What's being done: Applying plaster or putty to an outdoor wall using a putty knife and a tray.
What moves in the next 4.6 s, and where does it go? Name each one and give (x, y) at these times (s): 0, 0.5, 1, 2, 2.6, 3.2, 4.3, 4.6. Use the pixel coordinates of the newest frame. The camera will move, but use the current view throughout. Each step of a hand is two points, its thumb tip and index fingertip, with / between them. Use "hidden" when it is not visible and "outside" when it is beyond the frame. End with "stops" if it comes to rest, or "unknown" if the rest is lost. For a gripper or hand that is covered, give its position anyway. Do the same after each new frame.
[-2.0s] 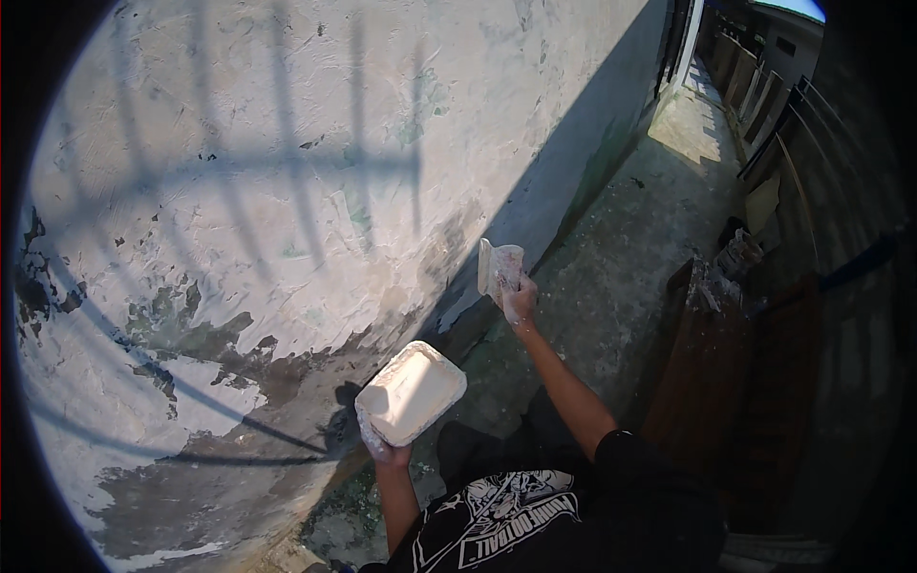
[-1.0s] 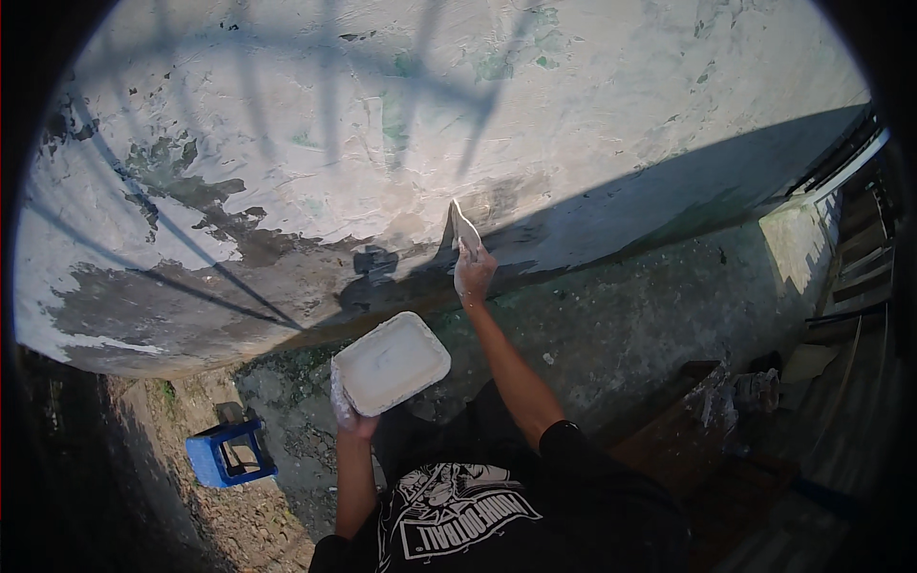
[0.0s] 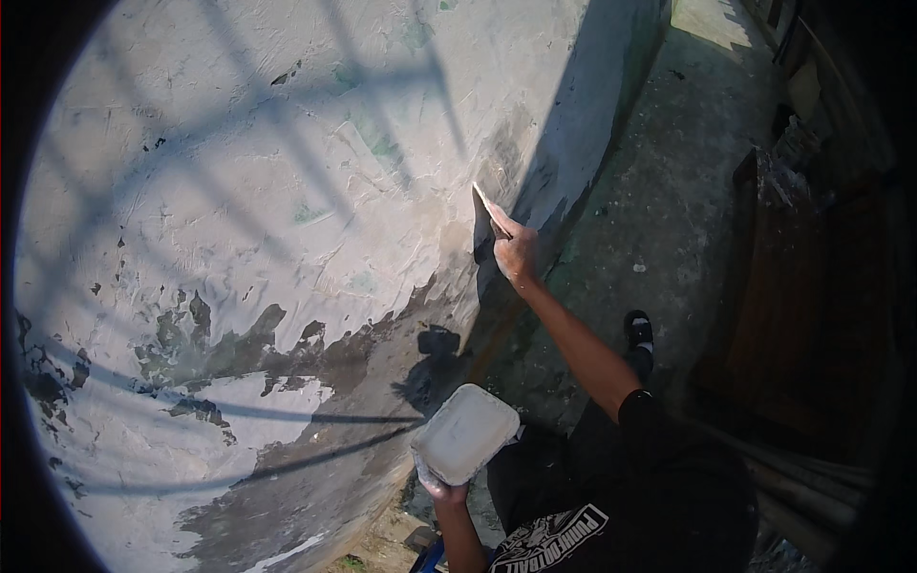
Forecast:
white rectangular putty tray: (466, 434) (441, 430) (460, 439) (476, 442) (483, 394) (515, 354) (571, 290) (571, 292)
wide flat putty scraper: (493, 211) (468, 251) (466, 292) (497, 242) (499, 252) (530, 229) (522, 193) (558, 153)
left hand: (414, 454)/(433, 430) (393, 441)/(413, 418) (424, 451)/(432, 429) (433, 454)/(450, 433) (440, 406)/(455, 385) (467, 366)/(483, 346) (531, 296)/(544, 279) (529, 295)/(544, 277)
right hand: (494, 222)/(497, 206) (487, 269)/(474, 245) (468, 318)/(467, 298) (498, 275)/(500, 257) (506, 277)/(504, 261) (530, 247)/(531, 232) (543, 204)/(535, 186) (565, 169)/(564, 162)

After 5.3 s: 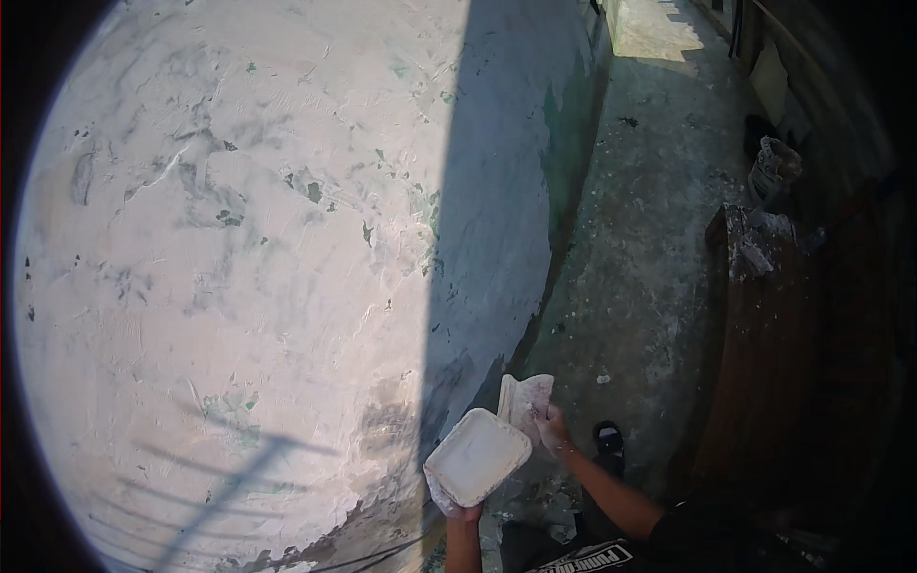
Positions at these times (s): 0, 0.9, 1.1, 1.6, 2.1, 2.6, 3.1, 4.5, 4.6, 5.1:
white rectangular putty tray: (477, 457) (474, 447) (467, 450) (457, 438) (431, 420) (427, 419) (440, 385) (441, 387) (443, 387) (436, 375)
wide flat putty scraper: (524, 403) (472, 476) (469, 479) (438, 443) (453, 298) (443, 215) (454, 225) (443, 239) (460, 205) (436, 236)
left hand: (427, 469)/(448, 446) (411, 451)/(449, 427) (402, 447)/(441, 426) (389, 423)/(430, 408) (371, 421)/(394, 403) (369, 432)/(391, 411) (376, 406)/(399, 381) (384, 412)/(402, 382) (383, 412)/(401, 383) (378, 405)/(397, 376)
right hand: (526, 411)/(522, 408) (514, 474)/(485, 464) (505, 468)/(475, 461) (466, 444)/(441, 431) (462, 301)/(459, 296) (449, 235)/(453, 216) (458, 247)/(460, 237) (456, 257)/(448, 234) (459, 235)/(457, 214) (445, 238)/(444, 228)

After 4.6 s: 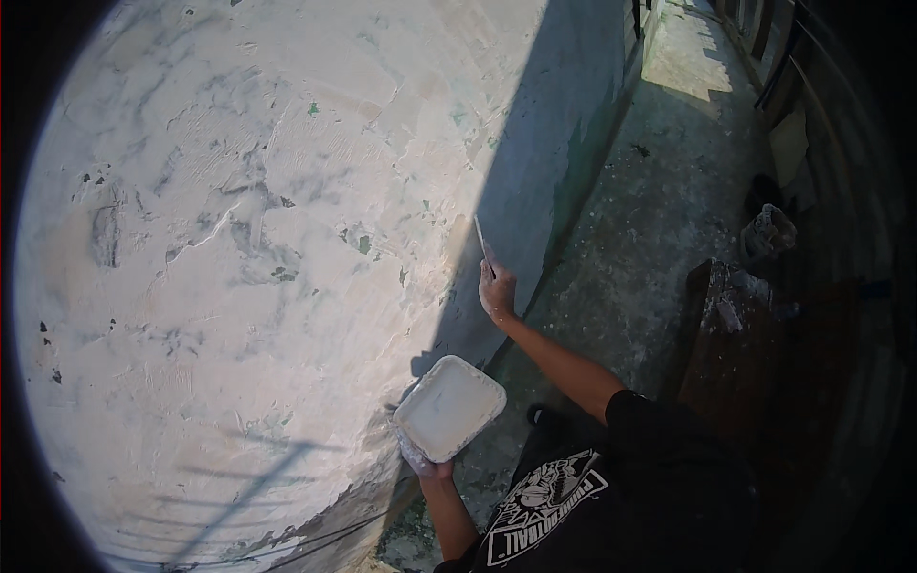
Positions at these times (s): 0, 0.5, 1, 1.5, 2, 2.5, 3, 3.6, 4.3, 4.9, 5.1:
white rectangular putty tray: (450, 408) (448, 401) (444, 412) (459, 423) (471, 416) (433, 423) (427, 420) (445, 414) (443, 403) (439, 380) (445, 369)
wide flat putty scraper: (484, 244) (472, 296) (448, 444) (452, 447) (455, 446) (421, 419) (463, 392) (439, 397) (429, 226) (427, 258) (464, 206)
left hand: (397, 424)/(414, 400) (394, 419)/(413, 397) (392, 426)/(418, 399) (403, 430)/(432, 408) (413, 422)/(444, 402) (385, 435)/(409, 411) (385, 435)/(402, 412) (399, 418)/(419, 397) (389, 423)/(409, 401) (388, 403)/(406, 379) (392, 391)/(410, 368)
right hand: (479, 271)/(480, 251) (481, 302)/(479, 289) (467, 426)/(445, 426) (473, 432)/(451, 436) (477, 435)/(461, 434) (432, 429)/(429, 415) (480, 386)/(468, 375) (448, 396)/(450, 387) (427, 264)/(427, 230) (450, 274)/(441, 247) (459, 243)/(457, 225)

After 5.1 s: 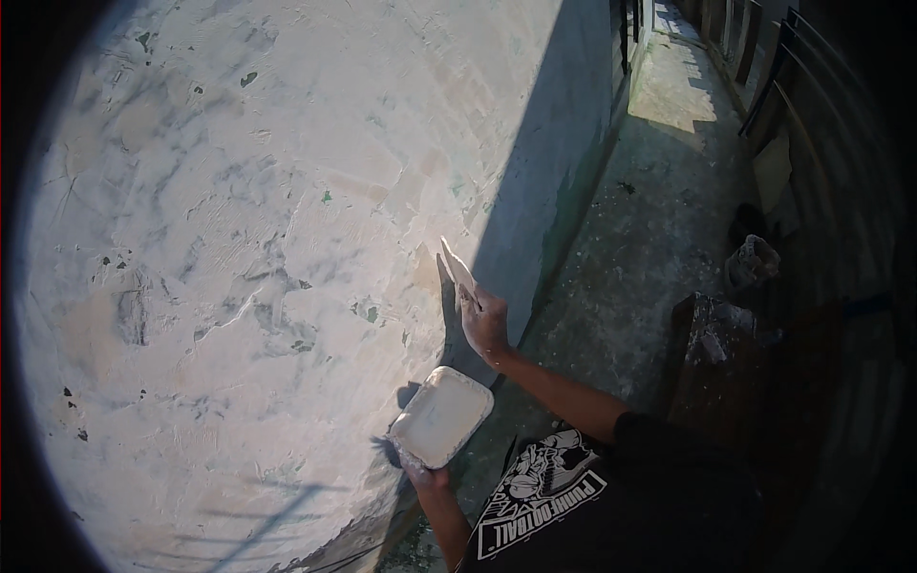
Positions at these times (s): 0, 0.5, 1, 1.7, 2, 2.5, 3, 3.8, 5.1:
white rectangular putty tray: (441, 417) (448, 413) (456, 409) (469, 388) (470, 396) (441, 432) (448, 442) (416, 448) hidden
wide flat putty scraper: (458, 271) (496, 239) (481, 256) (477, 287) (454, 405) (452, 463) (434, 451) (384, 342) (412, 312)
left hand: (393, 437)/(409, 416) (405, 436)/(417, 414) (413, 435)/(425, 412) (420, 420)/(436, 393) (417, 420)/(435, 396) (391, 457)/(410, 432) (393, 457)/(418, 436) (366, 460)/(389, 443) unknown
right hand: (454, 305)/(452, 289) (489, 266)/(491, 258) (491, 274)/(491, 258) (499, 278)/(487, 265) (482, 386)/(462, 387) (473, 444)/(458, 445) (456, 438)/(448, 433) (397, 375)/(392, 364) (427, 340)/(412, 313)

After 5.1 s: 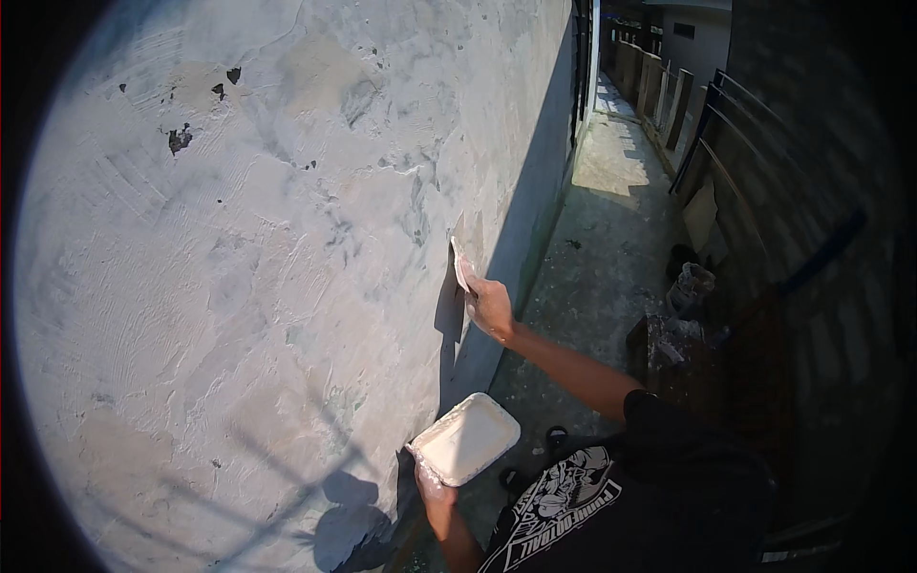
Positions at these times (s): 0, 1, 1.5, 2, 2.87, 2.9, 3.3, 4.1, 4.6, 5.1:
white rectangular putty tray: hidden (487, 410) (509, 395) (524, 397) (492, 425) (491, 426) (482, 420) (485, 419) (466, 415) (468, 400)
wide flat putty scraper: (464, 268) (479, 269) (483, 246) (444, 296) (447, 264) (445, 266) (475, 346) (502, 435) (516, 357) (508, 381)
right hand: (474, 295)/(466, 267) (490, 270)/(488, 266) (493, 250)/(491, 242) (463, 317)/(452, 295) (451, 298)/(449, 271) (451, 303)/(448, 274) (499, 343)/(488, 336) (522, 422)/(506, 419) (527, 352)/(528, 351) (521, 386)/(524, 380)

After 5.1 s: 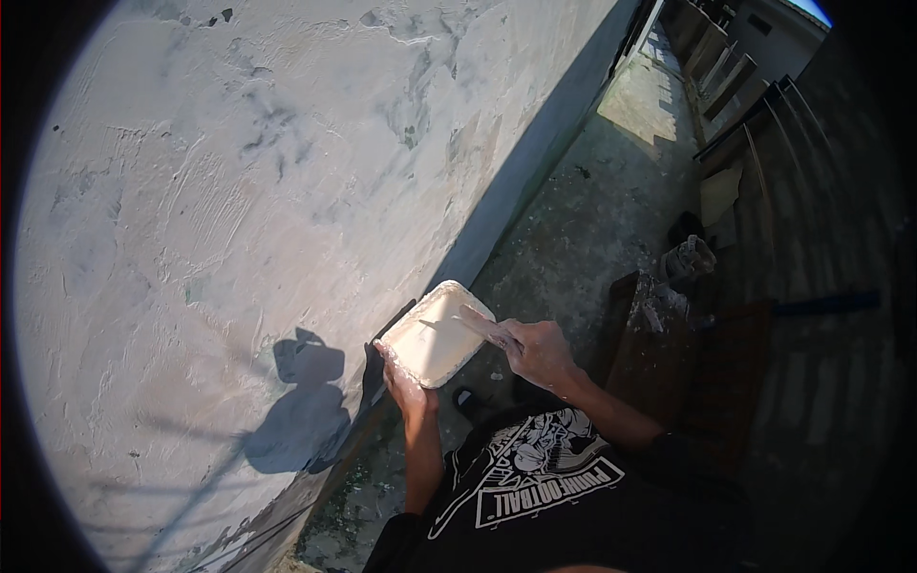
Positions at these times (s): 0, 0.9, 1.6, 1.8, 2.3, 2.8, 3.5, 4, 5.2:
white rectangular putty tray: (437, 334) (429, 345) (419, 345) (421, 352) (441, 354) (459, 355) (466, 354) (467, 350) (428, 366)
wide flat putty scraper: (487, 327) (485, 227) (458, 212) (444, 232) (493, 289) (440, 354) (447, 352) (462, 380) (437, 248)
left hand: (376, 349)/(403, 331) (371, 358)/(393, 342) (366, 361)/(387, 348) (372, 359)/(394, 346) (379, 362)/(407, 345) (397, 350)/(429, 340) (413, 349)/(433, 337) (410, 345)/(436, 333) (384, 372)/(394, 356)
right hand: (501, 338)/(506, 330) (489, 239)/(494, 231) (452, 250)/(461, 220) (440, 265)/(447, 235) (504, 295)/(500, 283) (482, 355)/(469, 345) (484, 360)/(476, 346) (497, 374)/(479, 364) (446, 277)/(444, 248)

